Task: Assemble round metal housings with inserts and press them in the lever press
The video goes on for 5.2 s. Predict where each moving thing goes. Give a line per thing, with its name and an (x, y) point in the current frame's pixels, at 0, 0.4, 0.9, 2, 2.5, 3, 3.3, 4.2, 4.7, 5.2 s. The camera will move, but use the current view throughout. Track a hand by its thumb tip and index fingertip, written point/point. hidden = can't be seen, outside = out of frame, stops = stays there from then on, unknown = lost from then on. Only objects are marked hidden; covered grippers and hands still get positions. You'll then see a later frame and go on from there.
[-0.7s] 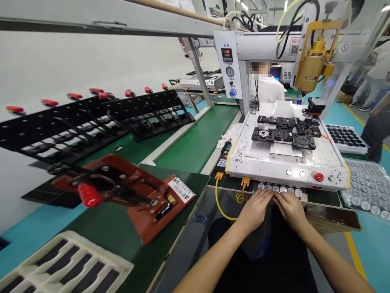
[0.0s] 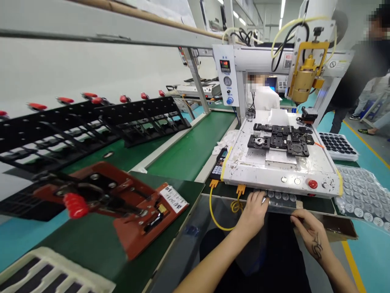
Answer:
round metal housing: (259, 141) (260, 145) (257, 136) (244, 229) (243, 232) (246, 232) (246, 234) (245, 233) (237, 226) (230, 235)
round silver disc insert: hidden hidden (310, 215) (261, 224) (260, 229) (248, 232) (244, 237) (242, 235) (234, 229) (227, 238)
left hand: (262, 206)/(269, 198) (265, 154)/(267, 147) (260, 143)/(259, 135) (231, 233)/(240, 220) (229, 237)/(239, 222) (234, 237)/(243, 222) (236, 239)/(244, 222) (241, 241)/(244, 222) (235, 235)/(235, 230) (228, 240)/(229, 238)
right hand: (294, 217)/(292, 218) (306, 217)/(301, 210) (312, 217)/(309, 213) (260, 220)/(264, 221) (260, 223)/(266, 230) (250, 227)/(255, 233) (246, 231)/(251, 236) (246, 232)/(248, 228) (235, 226)/(239, 224) (233, 249)/(219, 233)

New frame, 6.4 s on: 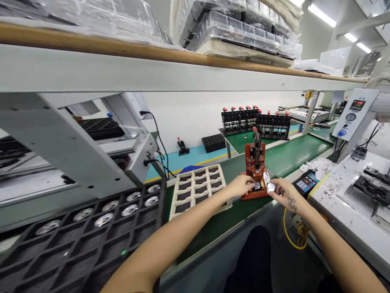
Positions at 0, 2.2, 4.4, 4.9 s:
round metal housing: (271, 187) (256, 186) stops
round metal housing with insert: (257, 185) (108, 228) stops
cream compartment tray: (199, 190) (191, 197) outside hidden
left hand: (254, 184)/(254, 187) (177, 205)/(179, 206) (276, 170)/(272, 172) (255, 116)/(256, 118)
right hand: (272, 192)/(270, 184) (275, 213)/(271, 209) unknown

